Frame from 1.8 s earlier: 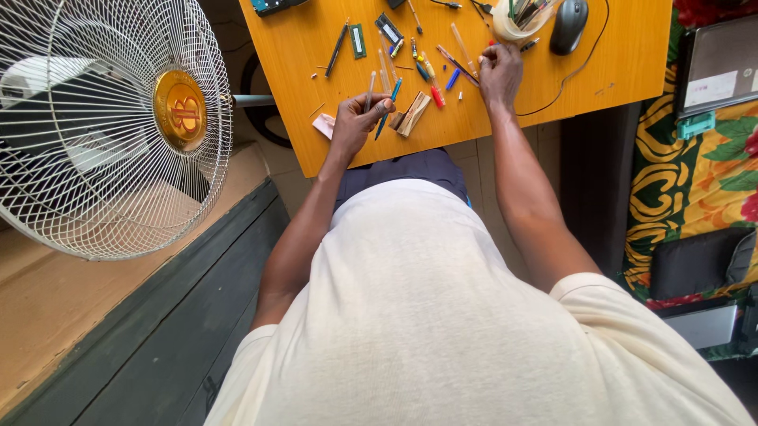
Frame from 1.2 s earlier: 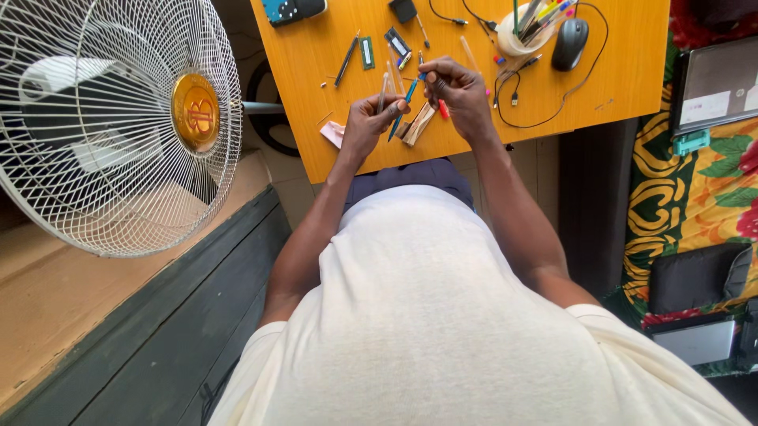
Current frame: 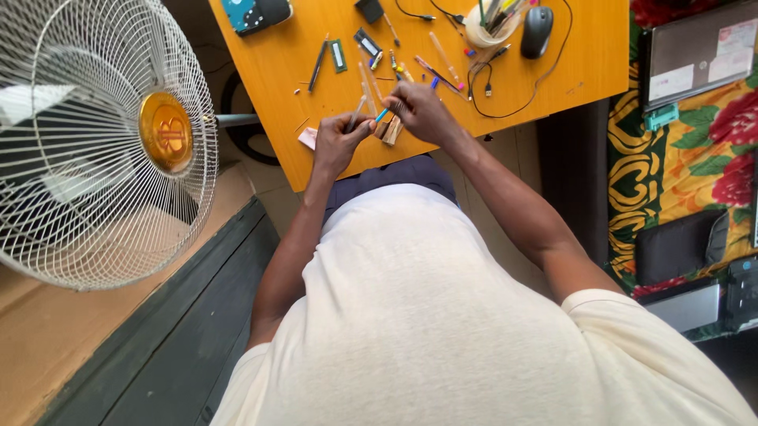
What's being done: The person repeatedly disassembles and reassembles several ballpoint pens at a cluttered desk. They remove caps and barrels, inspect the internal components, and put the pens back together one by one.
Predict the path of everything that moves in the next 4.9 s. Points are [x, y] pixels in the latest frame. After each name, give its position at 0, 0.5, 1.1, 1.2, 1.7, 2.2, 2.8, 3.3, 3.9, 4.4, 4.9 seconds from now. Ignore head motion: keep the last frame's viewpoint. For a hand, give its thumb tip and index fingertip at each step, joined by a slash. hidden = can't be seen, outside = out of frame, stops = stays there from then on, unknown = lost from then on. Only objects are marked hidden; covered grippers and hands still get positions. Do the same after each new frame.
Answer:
blue ballpoint pen: [383, 115] [385, 125] [401, 126] [401, 125] [483, 53] [497, 21] [497, 21] [497, 21] [508, 13] [388, 102] [360, 115]
clear pen barrel: [356, 112] [363, 118] [385, 114] [386, 115] [385, 76] [386, 85] [365, 102] [362, 99] [364, 95] [372, 88] [343, 106]
red ink refill: [436, 73] [436, 73] [436, 73] [436, 73] [436, 73] [436, 73] [436, 73] [415, 71] [429, 70] stops
left hand: [372, 123]/[371, 124] [375, 133]/[374, 131] [393, 129]/[392, 128] [394, 130]/[393, 130] [394, 89]/[404, 91] [392, 96]/[406, 94] [368, 115]/[380, 106] [365, 112]/[375, 110] [368, 117]/[372, 113] [381, 99]/[392, 98] [351, 119]/[357, 118]
right hand: [384, 103]/[395, 105] [397, 114]/[395, 116] [408, 113]/[413, 115] [407, 112]/[413, 114] [517, 38]/[513, 45] [544, 12]/[534, 18] [442, 84]/[442, 81] [438, 80]/[443, 79] outside/[526, 2] [389, 128]/[394, 127] [393, 80]/[399, 74]

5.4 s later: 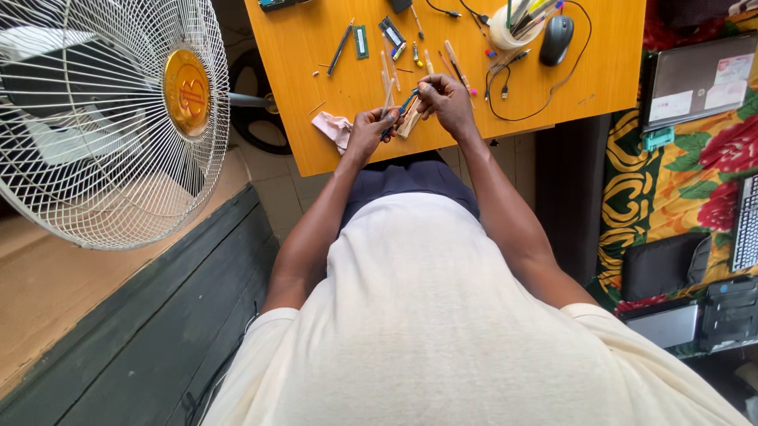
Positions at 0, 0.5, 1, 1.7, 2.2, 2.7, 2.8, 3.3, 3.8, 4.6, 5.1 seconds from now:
blue ballpoint pen: [398, 117] [408, 117] [465, 86] [558, 65] [541, 20] stops
clear pen barrel: [387, 97] [400, 97] [455, 64] [448, 76] [423, 85] [375, 95] [365, 100] [352, 94] [359, 97] [363, 78] [359, 68]
thin pale ink refill: [417, 22] [417, 22] [417, 22] [417, 22] [417, 22] [418, 25] [417, 27] [414, 20] [409, 24] [441, 35] [454, 95]
left hand: [394, 113]/[400, 113] [407, 114]/[413, 118] [460, 82]/[468, 78] [457, 91]/[464, 91] [427, 98]/[436, 104] [375, 113]/[380, 109] [368, 116]/[373, 112] [358, 105]/[359, 103] [365, 113]/[363, 111] [380, 92]/[368, 94] [370, 79]/[364, 80]
right hand: [422, 85]/[419, 86] [423, 106]/[418, 102] [455, 123]/[449, 123] [588, 80]/[594, 77] [482, 69]/[482, 63] [421, 37]/[425, 37] [424, 40]/[429, 39] [419, 28]/[426, 24] [418, 31]/[427, 31] [449, 53]/[447, 61] [466, 117]/[466, 115]

